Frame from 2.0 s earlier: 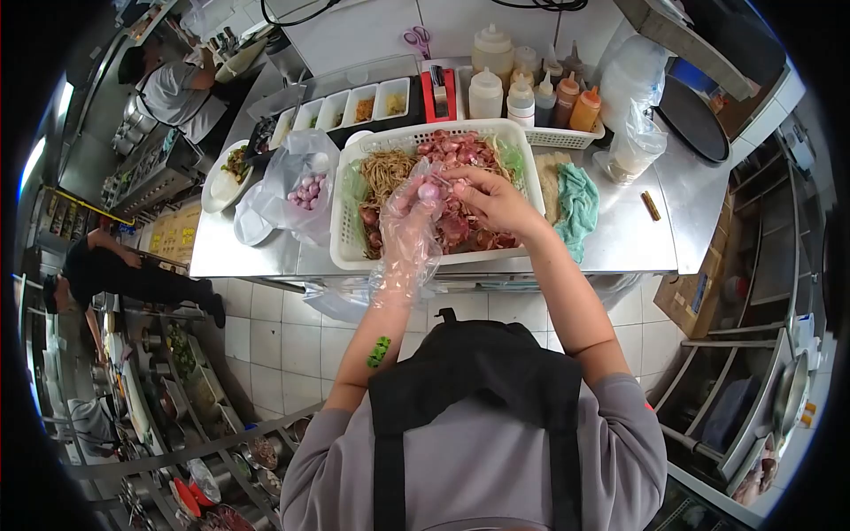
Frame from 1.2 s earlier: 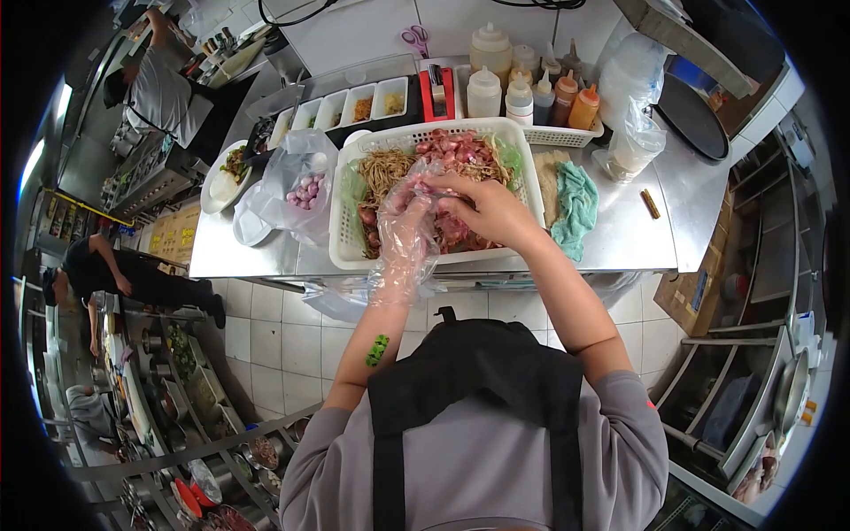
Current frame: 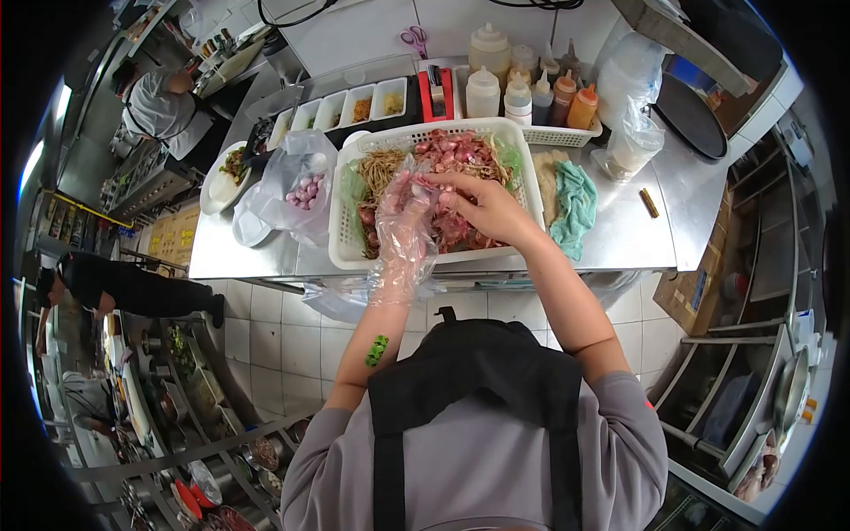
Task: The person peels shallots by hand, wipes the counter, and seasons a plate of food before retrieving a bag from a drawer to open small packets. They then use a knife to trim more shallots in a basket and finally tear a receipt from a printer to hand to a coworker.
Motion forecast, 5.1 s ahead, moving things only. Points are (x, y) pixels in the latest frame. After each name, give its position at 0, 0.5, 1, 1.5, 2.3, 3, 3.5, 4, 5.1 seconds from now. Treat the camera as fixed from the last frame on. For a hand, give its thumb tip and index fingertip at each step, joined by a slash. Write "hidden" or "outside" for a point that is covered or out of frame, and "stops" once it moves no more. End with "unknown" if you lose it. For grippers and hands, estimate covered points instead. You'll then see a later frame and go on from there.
knife with dark wooden handle: hidden hidden hidden hidden hidden (454, 173) (463, 170) (472, 167) (506, 206)
left hand: (421, 198)/(407, 176) (414, 188)/(408, 174) (425, 193)/(425, 175) (423, 194)/(422, 177) (421, 191)/(423, 177) (428, 192)/(423, 172) (429, 197)/(426, 177) (433, 191)/(427, 169) (219, 194)/(234, 184)
right hand: (443, 199)/(433, 179) (454, 189)/(453, 172) (445, 200)/(434, 180) (446, 205)/(438, 186) (443, 206)/(434, 185) (464, 185)/(463, 175) (453, 204)/(442, 183) (480, 183)/(476, 166) (535, 141)/(531, 141)

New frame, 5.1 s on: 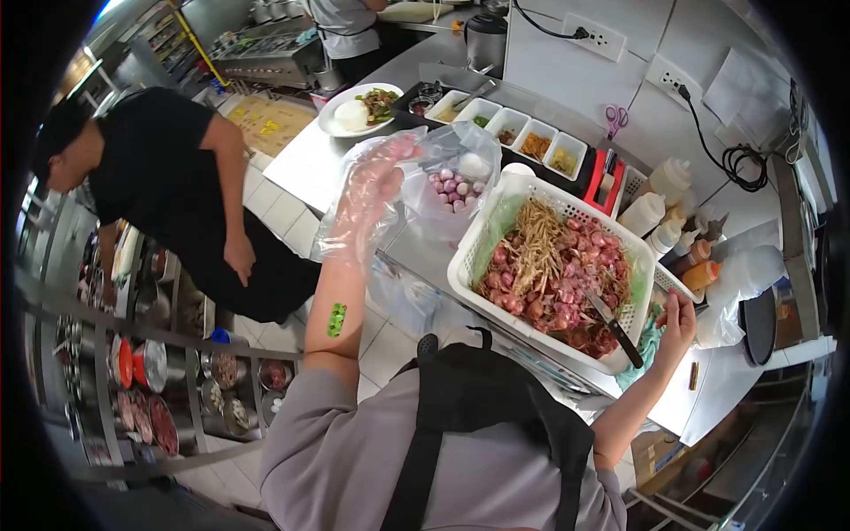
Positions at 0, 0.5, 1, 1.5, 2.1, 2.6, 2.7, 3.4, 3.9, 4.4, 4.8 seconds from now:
left hand: (399, 142)/(415, 142) (399, 136)/(414, 143) (307, 187)/(330, 187) (249, 296)/(260, 291) (335, 197)/(351, 193) (363, 219)/(381, 211) (357, 225)/(373, 216) (334, 240)/(354, 229) (334, 244)/(357, 235) (337, 254)/(353, 243) (301, 267)/(317, 254)
right hand: (673, 296)/(669, 293) (623, 276)/(629, 278) (376, 106)/(363, 124) (296, 158)/(298, 165) (705, 380)/(701, 368) (696, 427)/(700, 413) (694, 425)/(699, 413) (695, 408)/(695, 400) (664, 375)/(666, 368) (633, 373)/(633, 367) (664, 383)/(669, 377)

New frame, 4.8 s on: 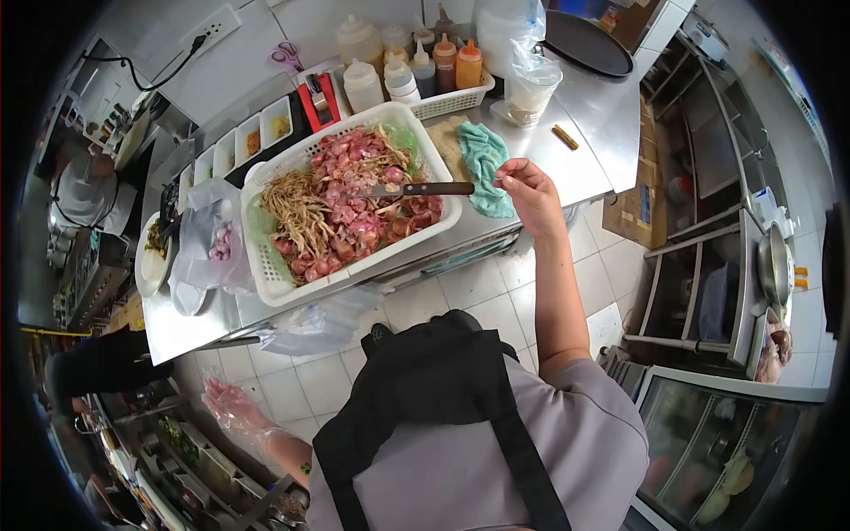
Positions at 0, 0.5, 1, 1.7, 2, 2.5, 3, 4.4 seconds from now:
white plate of rice and stir-fry: (153, 254) (153, 254) (153, 254) (153, 254) (153, 254) (154, 255) (157, 256) (584, 210)
left hand: (204, 398)/(207, 379) (222, 433)/(220, 416) (191, 442)/(189, 428) (182, 454)/(181, 442) (181, 450)/(180, 439) (185, 462)/(182, 449) (195, 476)/(193, 466) (160, 339)/(168, 318)
right hand: (505, 178)/(505, 167) (418, 168)/(415, 151) (191, 278)/(189, 278) (144, 316)/(144, 330) (141, 317)/(142, 329) (154, 281)/(158, 290) (158, 286)/(159, 281) (580, 289)/(570, 272)

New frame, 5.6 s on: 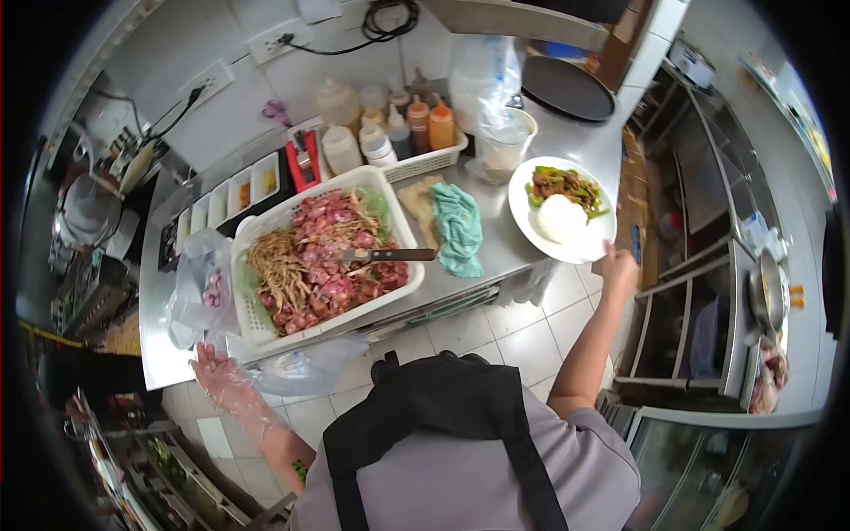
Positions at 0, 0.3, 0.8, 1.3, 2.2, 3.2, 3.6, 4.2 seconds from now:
white squeeze bottle with label: (377, 146) (377, 146) (371, 138) (564, 127) (643, 209) (379, 145) stops
left hand: (191, 363)/(199, 343) (192, 382)/(200, 362) (198, 414)/(200, 394) (198, 368)/(206, 347) (200, 349)/(209, 330) (237, 462)/(240, 442) (249, 459)/(255, 437) (318, 519)/(317, 499)
right hand: (608, 243)/(615, 258) (464, 249)/(466, 238) (362, 162)/(388, 153) (546, 132)/(560, 117) (626, 205)/(627, 196) (429, 152)/(423, 141) (502, 217)/(497, 209) (532, 299)/(529, 292)

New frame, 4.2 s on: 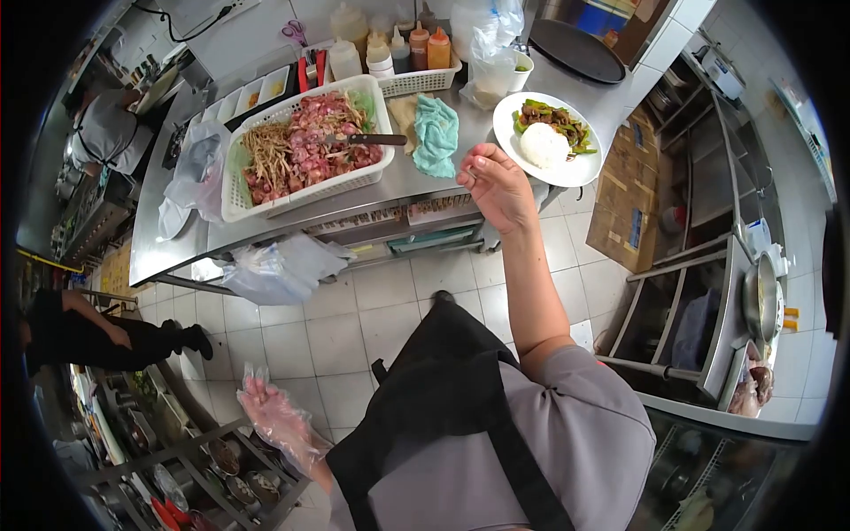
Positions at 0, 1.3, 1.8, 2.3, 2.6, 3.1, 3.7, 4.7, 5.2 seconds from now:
white plate of rice and stir-fry: (547, 139) (547, 139) (547, 139) (547, 139) (547, 139) (547, 139) (546, 142) (562, 128) (560, 123)
teal cloth: (434, 134) (434, 134) (434, 134) (468, 135) (642, 168) (597, 141) (595, 138) (613, 166) (554, 143)
left hand: (241, 397)/(247, 377) (277, 317)/(285, 298) (280, 319)/(293, 301) (289, 320)/(297, 304) (326, 274)/(336, 261) (527, 211)/(526, 220) (592, 206)/(584, 193) (599, 189)/(595, 183) (556, 200)/(554, 194)
right hand: (479, 158)/(477, 153) (536, 113)/(523, 113) (453, 134)/(455, 132) (499, 96)/(495, 100) (667, 136)/(659, 134) (593, 114)/(594, 109) (594, 121)/(582, 117) (611, 141)/(600, 139) (584, 102)/(575, 98)

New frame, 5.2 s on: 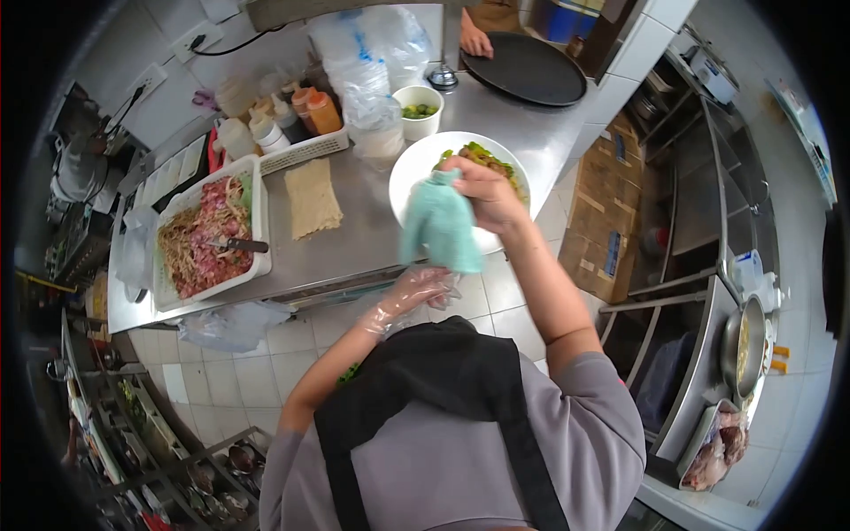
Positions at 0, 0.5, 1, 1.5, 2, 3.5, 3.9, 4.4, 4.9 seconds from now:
white plate of rice and stir-fry: (460, 186) (460, 186) (468, 174) (503, 132) (345, 118) stops
teal cloth: (440, 223) (346, 225) (354, 226) stops
plastic drawer with red bags: hidden hidden hidden hidden (332, 298) (359, 322) (345, 307) (341, 310) (362, 328)
left hand: (446, 290)/(453, 276) (311, 331)/(314, 320) (305, 333)/(306, 322) (305, 329)/(305, 318) (279, 378)/(286, 373) (260, 406)/(268, 402) (268, 410)/(277, 406) (266, 405)/(275, 401) (264, 404)/(272, 399)
right hand: (454, 179)/(444, 175) (351, 253)/(341, 232) (487, 212)/(458, 223) (548, 173)/(518, 184) (379, 275)/(374, 276) (435, 312)/(440, 309) (420, 292)/(421, 284) (373, 327)/(372, 314) (379, 343)/(384, 334)

